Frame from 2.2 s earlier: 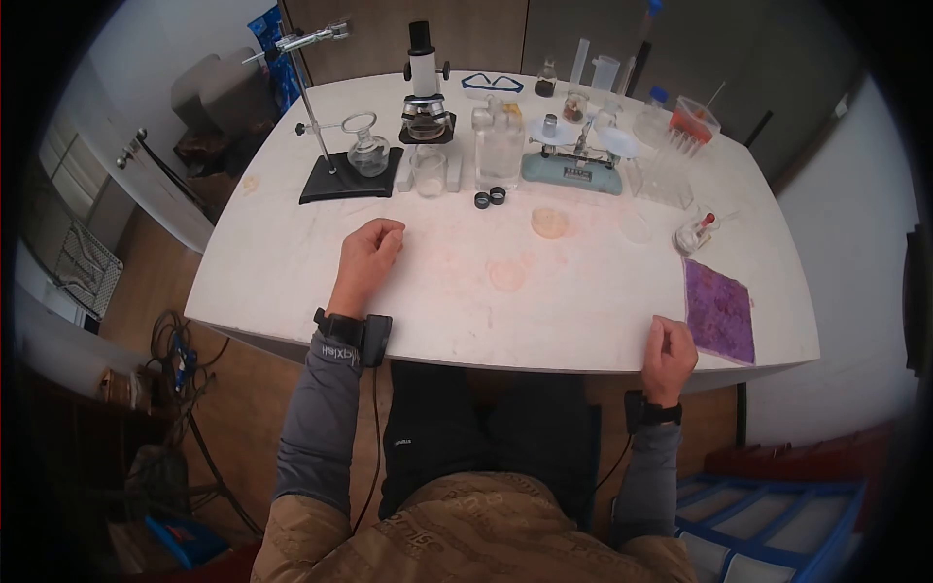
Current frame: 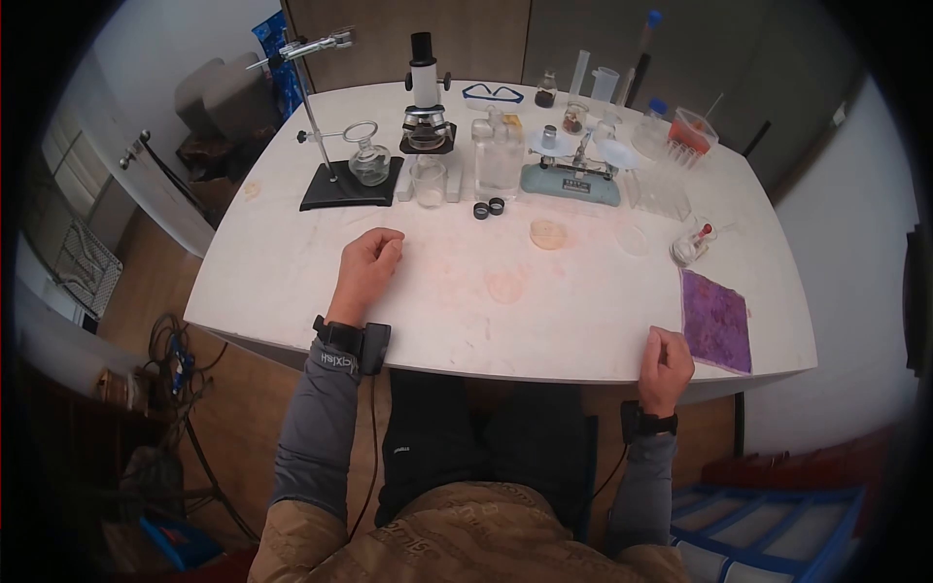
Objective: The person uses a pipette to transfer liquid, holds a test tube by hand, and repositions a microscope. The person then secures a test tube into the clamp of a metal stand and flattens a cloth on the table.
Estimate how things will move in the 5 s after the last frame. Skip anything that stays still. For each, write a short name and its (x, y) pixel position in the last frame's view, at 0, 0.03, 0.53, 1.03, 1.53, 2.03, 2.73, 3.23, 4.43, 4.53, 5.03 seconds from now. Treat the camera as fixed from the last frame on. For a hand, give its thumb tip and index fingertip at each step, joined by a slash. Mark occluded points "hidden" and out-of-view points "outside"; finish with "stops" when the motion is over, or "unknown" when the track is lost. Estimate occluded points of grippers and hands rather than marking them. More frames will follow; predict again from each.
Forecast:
left hand: (398, 243)/(403, 241) (398, 243)/(402, 241) (397, 243)/(402, 241) (398, 244)/(402, 241) (398, 243)/(402, 241) (398, 244)/(402, 241) (397, 244)/(402, 240) (398, 242)/(402, 240) (397, 243)/(402, 240) (395, 241)/(401, 239) (369, 120)/(374, 113)

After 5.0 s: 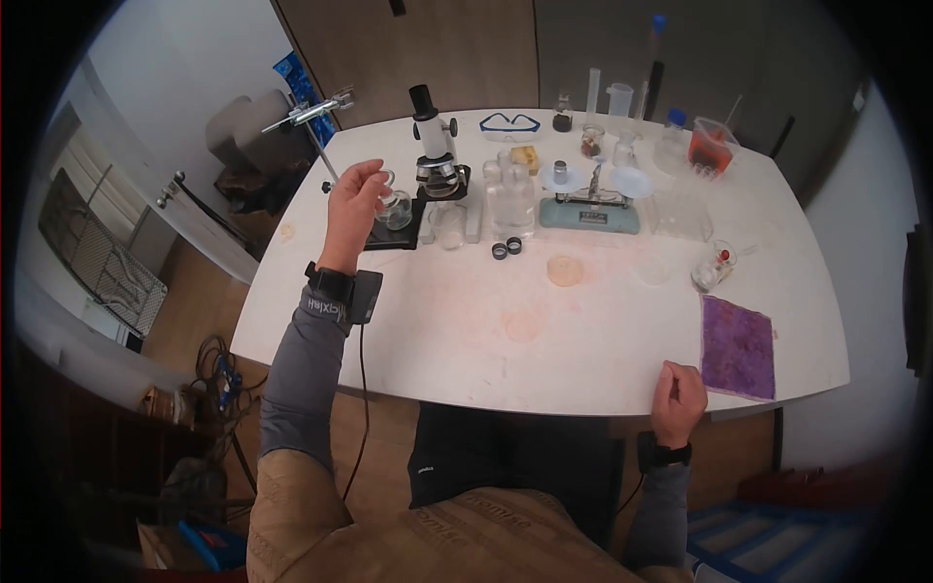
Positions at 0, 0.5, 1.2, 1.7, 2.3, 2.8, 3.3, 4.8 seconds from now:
left hand: (380, 177)/(386, 167) (412, 127)/(421, 119) (412, 118)/(425, 122) (415, 117)/(428, 123) (382, 188)/(393, 189) (419, 268)/(426, 271) (421, 270)/(427, 272) (425, 272)/(428, 272)

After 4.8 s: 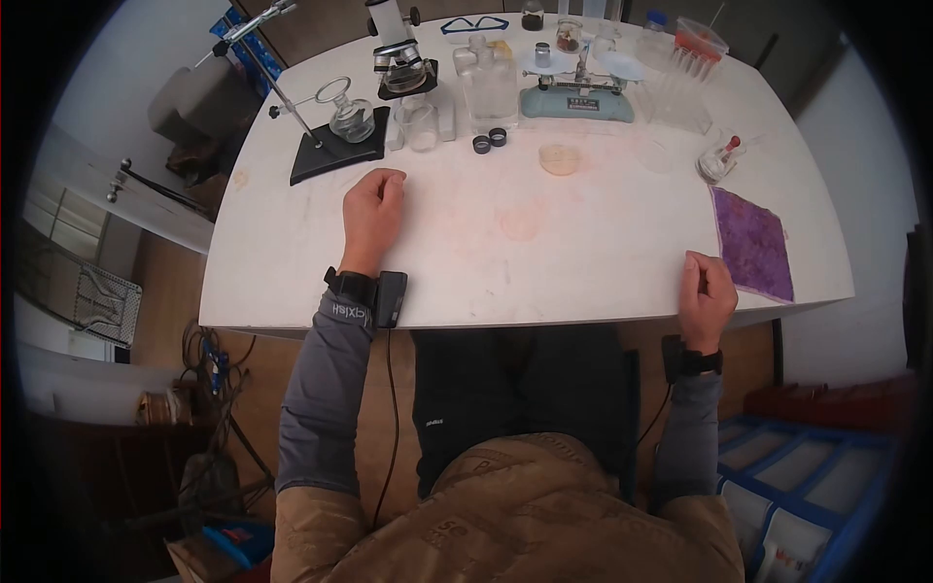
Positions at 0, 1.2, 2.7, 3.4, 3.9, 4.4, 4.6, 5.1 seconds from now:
left hand: (397, 178)/(401, 179) (397, 178)/(400, 178) (550, 371)/(573, 389) (571, 484)/(590, 475) (547, 492)/(569, 480) (530, 485)/(544, 489) (521, 473)/(558, 478) (565, 469)/(606, 478)

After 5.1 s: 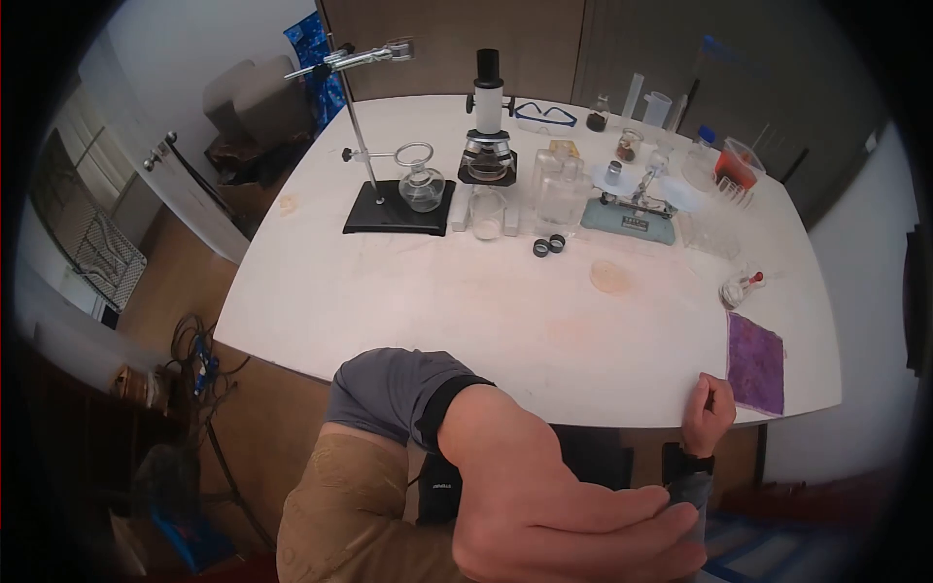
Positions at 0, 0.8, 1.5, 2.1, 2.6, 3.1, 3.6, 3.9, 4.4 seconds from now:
left hand: (648, 548)/(676, 550) (627, 550)/(631, 549) (636, 530)/(651, 484) (559, 283)/(553, 283) (537, 276)/(522, 281) stops

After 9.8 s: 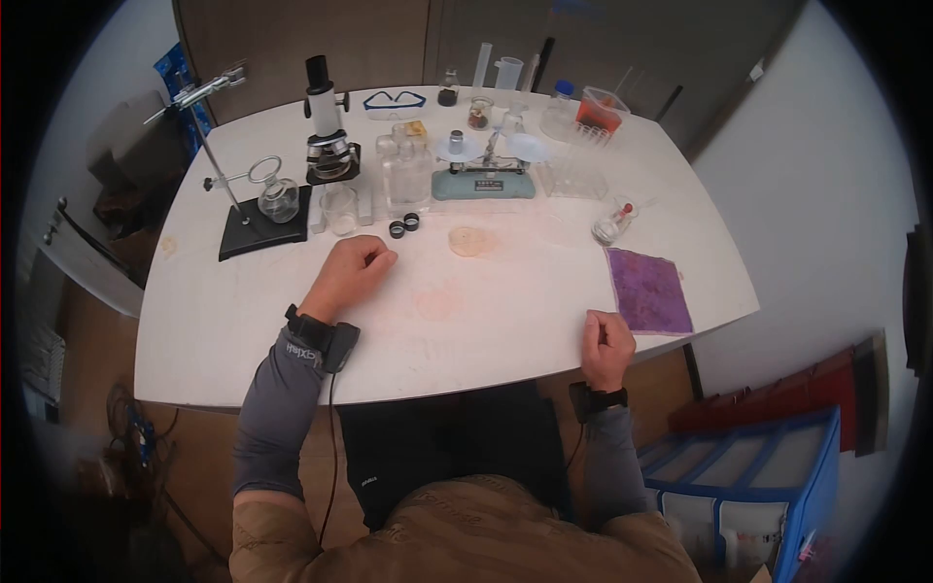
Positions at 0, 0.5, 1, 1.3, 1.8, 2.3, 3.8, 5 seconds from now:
left hand: (391, 257)/(382, 265) (389, 256)/(379, 264) (389, 253)/(383, 264) (349, 228)/(351, 233) (298, 123)/(284, 102) (308, 99)/(319, 100) (328, 169)/(306, 143) (351, 174)/(325, 166)

